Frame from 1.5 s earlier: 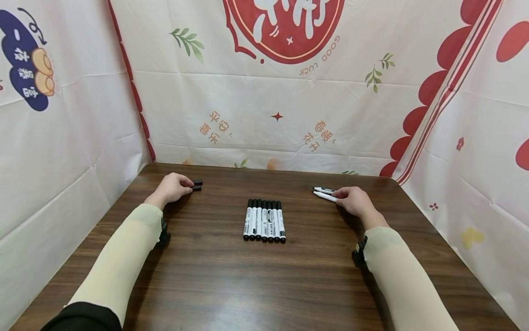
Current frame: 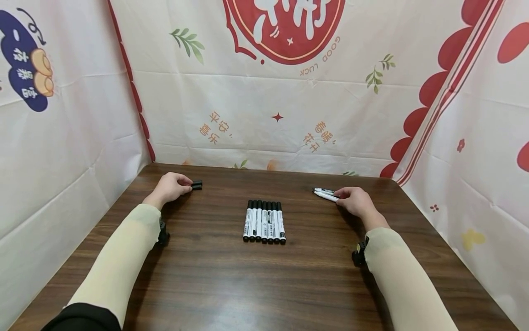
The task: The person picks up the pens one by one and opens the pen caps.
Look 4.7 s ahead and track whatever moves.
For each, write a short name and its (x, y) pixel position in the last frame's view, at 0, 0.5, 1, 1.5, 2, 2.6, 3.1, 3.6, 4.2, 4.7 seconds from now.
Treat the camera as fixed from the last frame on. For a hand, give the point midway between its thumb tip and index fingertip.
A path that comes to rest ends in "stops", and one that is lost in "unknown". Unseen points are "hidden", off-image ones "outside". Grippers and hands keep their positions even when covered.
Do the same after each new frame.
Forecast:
white marker pen: (281, 225) (281, 225) (281, 225) (281, 225) (281, 225) (281, 225) (281, 225) (286, 228) (299, 224) (303, 221)
left hand: (200, 186) (201, 185) (209, 188) (222, 197) (230, 203) (238, 207) stops
right hand: (344, 198) (344, 196) (339, 200) (326, 207) (313, 215) (300, 219) (292, 223) (295, 225) (304, 225) (313, 222)

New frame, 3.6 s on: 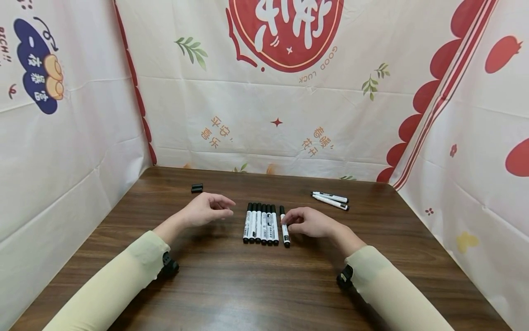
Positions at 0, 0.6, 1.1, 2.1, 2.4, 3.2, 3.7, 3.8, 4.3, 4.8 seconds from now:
white marker pen: (285, 230) (298, 226) (301, 223) (307, 217) (303, 217) (288, 214) (281, 215) stops
black pen cap: (282, 210) (283, 211) (282, 215) (287, 217) (283, 216) (266, 215) (259, 216) (258, 216) (256, 215) (256, 212)
left hand: (241, 210) (241, 209) (241, 208) (242, 208) (245, 209) (258, 214) (264, 217) (265, 218) (268, 218) (268, 214)
right hand: (294, 226) (302, 226) (311, 224) (310, 219) (306, 217) (291, 216) (284, 217) (284, 217) (281, 216) (279, 214)

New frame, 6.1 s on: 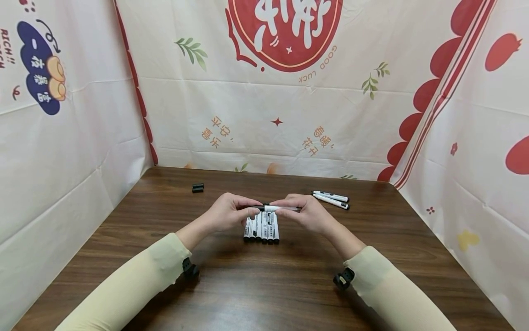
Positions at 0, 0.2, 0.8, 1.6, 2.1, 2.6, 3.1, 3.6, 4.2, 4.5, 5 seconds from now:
white marker pen: (279, 209) (280, 210) (280, 209) (287, 209) (287, 209) (292, 211) (297, 211) (303, 209) (315, 209) (320, 208) (324, 211)
black pen cap: (258, 208) (257, 209) (258, 208) (250, 203) (250, 204) (245, 203) (240, 201) (232, 198) (216, 194) (209, 194) (200, 195)
left hand: (270, 210) (270, 211) (271, 209) (263, 204) (264, 206) (257, 204) (252, 203) (242, 200) (225, 195) (218, 196) (207, 196)
right hand: (282, 209) (281, 210) (280, 209) (289, 208) (289, 209) (295, 212) (301, 213) (307, 211) (321, 209) (327, 209) (330, 211)

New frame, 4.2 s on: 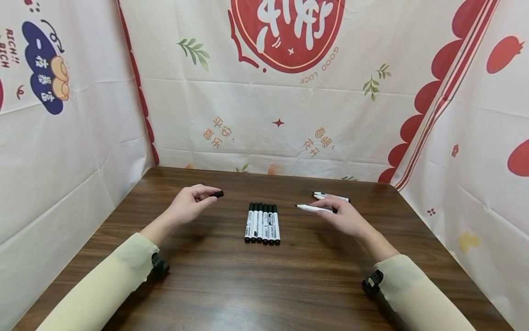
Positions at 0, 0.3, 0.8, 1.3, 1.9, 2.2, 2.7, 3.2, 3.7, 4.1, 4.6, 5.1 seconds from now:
white marker pen: (317, 210) (321, 210) (326, 212) (326, 215) (327, 216) (328, 216) (329, 212) (331, 207) (330, 205) stops
black pen cap: (217, 194) (211, 194) (201, 195) (193, 197) (195, 198) (196, 199) (197, 197) (197, 195) stops
left hand: (227, 195) (219, 197) (208, 197) (200, 197) (201, 199) (201, 199) (201, 197) stops
right hand: (322, 210) (328, 210) (331, 212) (333, 215) (336, 219) (339, 218) (341, 215) (343, 210) (342, 208) stops

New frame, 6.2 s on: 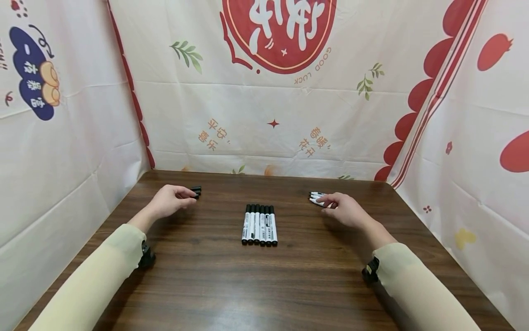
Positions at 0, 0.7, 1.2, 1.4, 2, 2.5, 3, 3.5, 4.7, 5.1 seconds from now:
white marker pen with black cap: (273, 225) (273, 225) (273, 225) (273, 225) (273, 226) (278, 227) (285, 228) (293, 224) (292, 216) (285, 216)
left hand: (204, 199) (229, 212) (239, 219) (243, 221) (245, 222) (244, 221) (243, 221) (244, 221) (246, 220) (250, 220)
right hand: (328, 206) (310, 217) (296, 221) (290, 223) (284, 229) (287, 229) (291, 234) (304, 230) (302, 218) (294, 218)

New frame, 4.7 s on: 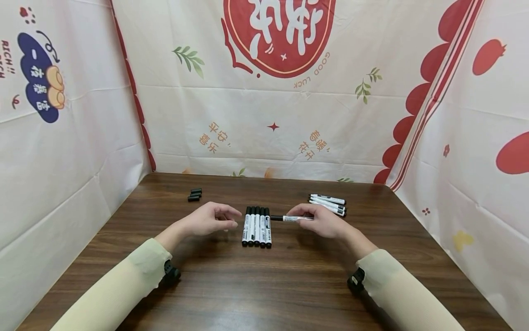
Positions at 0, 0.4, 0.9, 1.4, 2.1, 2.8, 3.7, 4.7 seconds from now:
white marker pen with black cap: (292, 218) (285, 218) (274, 220) (271, 221) (271, 218) stops
left hand: (246, 221) (250, 221) (260, 221) (265, 223) (266, 219) (266, 216) stops
right hand: (302, 219) (294, 219) (283, 221) (278, 222) (277, 219) (277, 216) stops

